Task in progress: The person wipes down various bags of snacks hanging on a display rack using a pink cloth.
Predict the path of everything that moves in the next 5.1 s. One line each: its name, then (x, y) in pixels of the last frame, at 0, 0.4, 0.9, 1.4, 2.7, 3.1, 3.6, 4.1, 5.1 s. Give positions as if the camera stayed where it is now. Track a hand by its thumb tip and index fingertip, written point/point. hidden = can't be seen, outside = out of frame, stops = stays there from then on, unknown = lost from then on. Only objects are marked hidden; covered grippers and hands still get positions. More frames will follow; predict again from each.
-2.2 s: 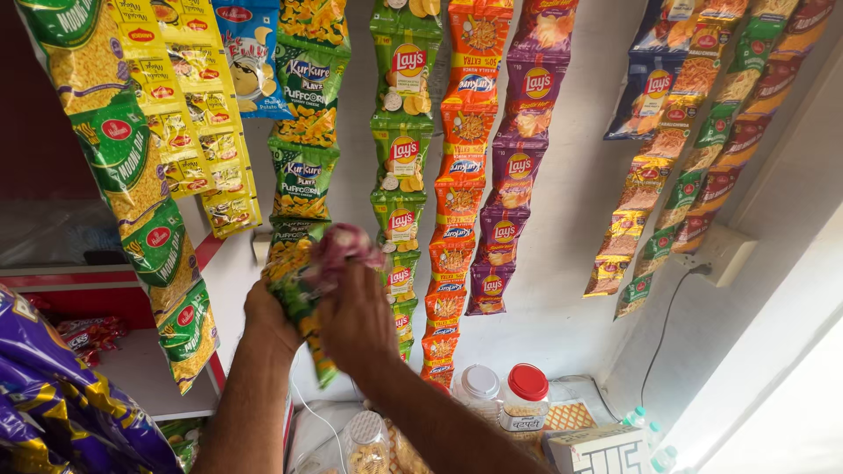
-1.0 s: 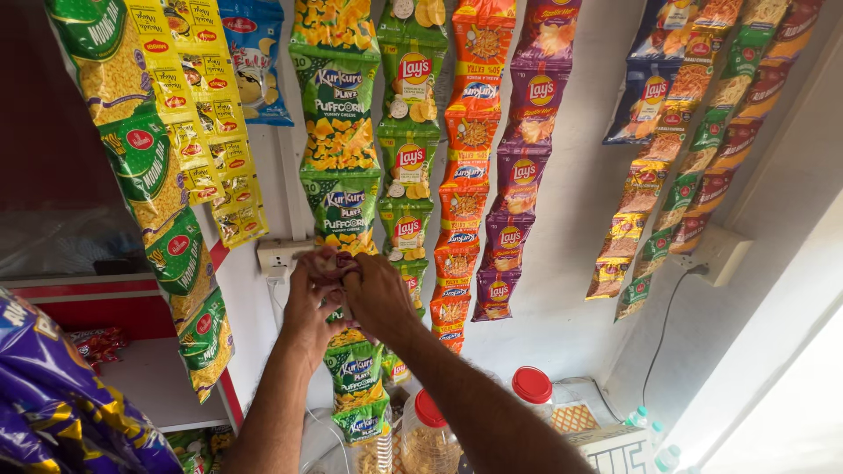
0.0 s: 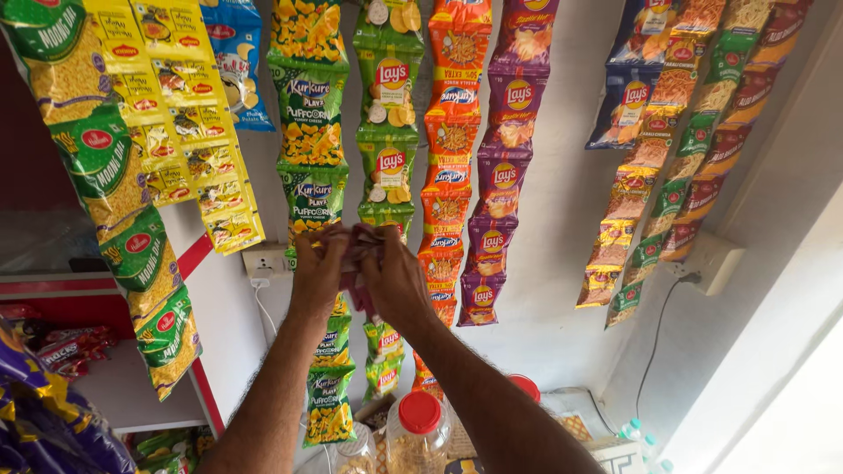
pink patterned cloth: (356, 257) (349, 244) (342, 237) (348, 201) outside outside outside (374, 3) (389, 59)
green Lay's packet strip: (387, 191) (387, 191) (387, 191) (387, 191) (381, 52) (384, 37) (392, 36) (387, 34) (391, 63)
left hand: (342, 232)/(337, 225) (349, 232)/(343, 232) (323, 206)/(341, 208) (327, 199)/(341, 204) outside outside (372, 18)/(377, 9) outside (346, 18)/(387, 31)
right hand: (368, 253)/(375, 233) (365, 243)/(371, 213) (341, 232)/(351, 198) (352, 198)/(349, 191) outside outside outside (354, 38)/(357, 30) (368, 96)/(366, 79)

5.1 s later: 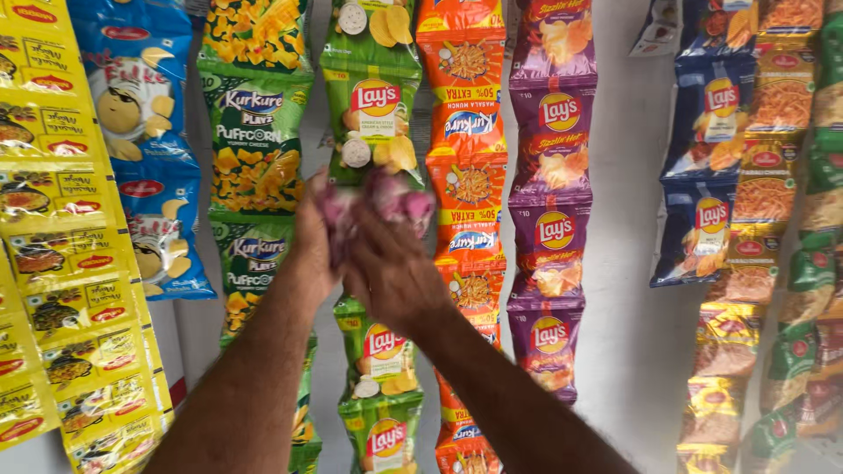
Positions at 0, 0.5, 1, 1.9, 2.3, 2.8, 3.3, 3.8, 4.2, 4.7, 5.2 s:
pink patterned cloth: (379, 211) (398, 236) (382, 310) outside outside outside outside outside outside outside outside
green Lay's packet strip: (375, 224) (381, 249) (380, 318) (381, 400) (391, 403) (433, 427) (435, 445) (411, 409) (400, 400) (357, 406) (340, 430)
left hand: (319, 167)/(379, 175) (334, 249)/(383, 256) (310, 279)/(383, 285) (317, 408)/(407, 392) (332, 446)/(419, 437) (378, 424)/(471, 427) outside outside outside (320, 472)/(403, 471) outside
right hand: (351, 262)/(347, 239) (382, 262)/(399, 208) (368, 377)/(367, 307) outside outside outside outside outside outside outside outside

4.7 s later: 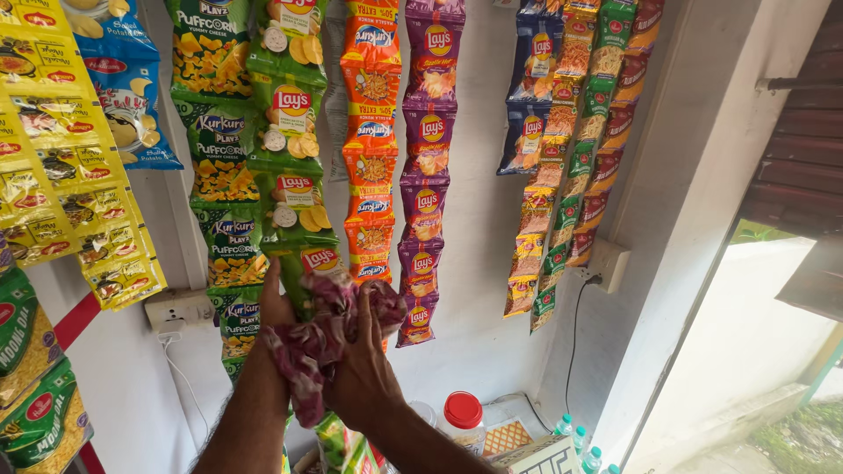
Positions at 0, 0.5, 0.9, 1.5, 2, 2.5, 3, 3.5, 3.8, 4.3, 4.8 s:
pink patterned cloth: (327, 336) (313, 320) (301, 347) (309, 304) (310, 331) (301, 323) (290, 344) (289, 343) (303, 305) (301, 305) (300, 315)
green Lay's packet strip: (296, 208) (289, 213) (287, 211) (304, 219) (290, 223) (283, 240) (284, 245) (296, 242) (291, 242) (291, 243) (297, 246)
left hand: (272, 256)/(324, 257) (290, 310)/(332, 310) (284, 293)/(328, 285) (296, 297)/(334, 287) (293, 285)/(323, 276) (302, 314)/(318, 308) (309, 319)/(318, 307) (285, 330)/(310, 312) (283, 331)/(307, 323) (292, 318)/(319, 312) (291, 309)/(317, 294)
right hand: (312, 368)/(318, 302) (313, 313)/(321, 265) (290, 364)/(298, 313) (296, 329)/(305, 307) (307, 355)/(313, 305) (290, 333)/(302, 292) (316, 321)/(314, 280) (294, 350)/(296, 310) (302, 323)/(316, 269) (303, 310)/(327, 261) (303, 329)/(318, 286)

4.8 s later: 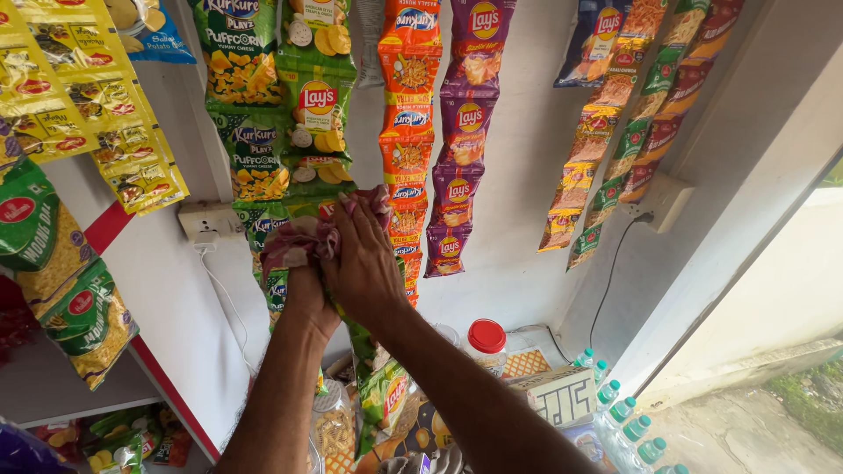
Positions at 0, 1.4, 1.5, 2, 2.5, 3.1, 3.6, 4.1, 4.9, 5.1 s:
pink patterned cloth: (320, 234) (323, 235) (332, 238) (318, 263) (322, 270) (313, 262) (307, 273) (319, 254) (305, 304) (313, 294)
left hand: (311, 227)/(340, 212) (332, 292)/(339, 269) (312, 279)/(341, 265) (318, 278)/(346, 268) (311, 273)/(326, 269) (296, 267)/(320, 254) (303, 275)/(335, 262) (314, 284)/(358, 272) (337, 296)/(323, 278) (302, 288)/(312, 274)
right hand: (323, 249)/(341, 202) (314, 250)/(346, 200) (316, 252)/(343, 207) (307, 282)/(325, 219) (313, 279)/(332, 216) (312, 275)/(333, 210) (319, 269)/(318, 221) (326, 244)/(316, 226) (287, 336)/(291, 297) (303, 302)/(317, 264)

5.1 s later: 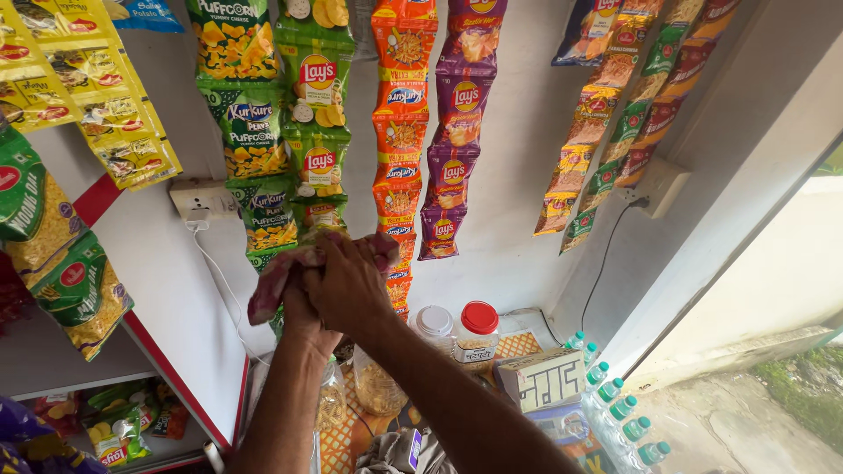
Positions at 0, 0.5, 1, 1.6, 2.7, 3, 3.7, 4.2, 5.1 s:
pink patterned cloth: (310, 267) (308, 275) (298, 283) (318, 284) (300, 299) (288, 278) (344, 268) (348, 248) (343, 203)
green Lay's packet strip: (317, 138) (325, 146) (305, 153) (307, 148) (344, 153) (339, 152) (334, 161) stops
left hand: (300, 263)/(310, 249) (311, 269)/(329, 261) (292, 282)/(307, 280) (295, 293)/(328, 282) (307, 289)/(329, 300) (299, 268)/(327, 286) (324, 275)/(281, 263) (343, 247)/(350, 235) (338, 208)/(331, 194)
right hand: (300, 275)/(313, 239) (308, 291)/(329, 258) (303, 308)/(329, 304) (311, 334)/(334, 326) (314, 301)/(323, 267) (313, 289)/(326, 252) (357, 258)/(360, 242) (339, 251)/(359, 235) (342, 208)/(362, 194)

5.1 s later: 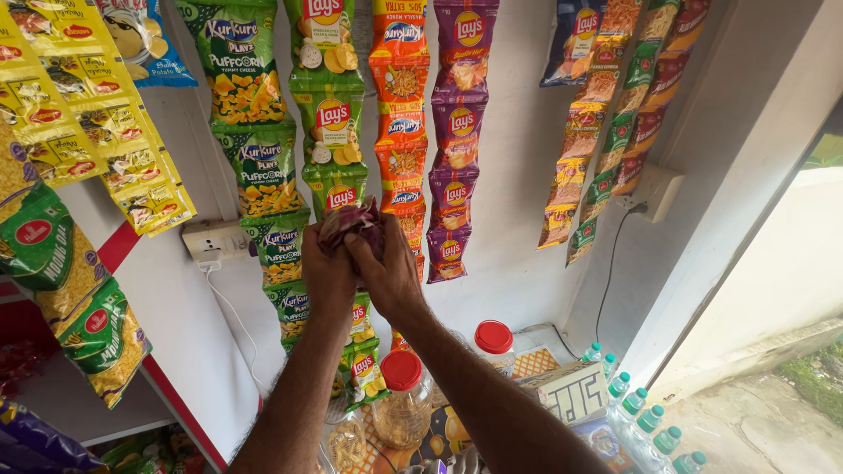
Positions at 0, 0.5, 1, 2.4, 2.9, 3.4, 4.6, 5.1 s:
pink patterned cloth: (352, 230) (370, 186) (371, 113) outside outside outside outside outside
orange Kurkure packet strip: (402, 161) (402, 161) (402, 161) outside outside outside outside outside
left hand: (348, 236)/(339, 223) (355, 194)/(363, 170) (350, 115)/(349, 101) outside outside outside outside outside
right hand: (353, 235)/(370, 220) (371, 186)/(383, 180) (373, 117)/(387, 98) outside outside outside outside outside

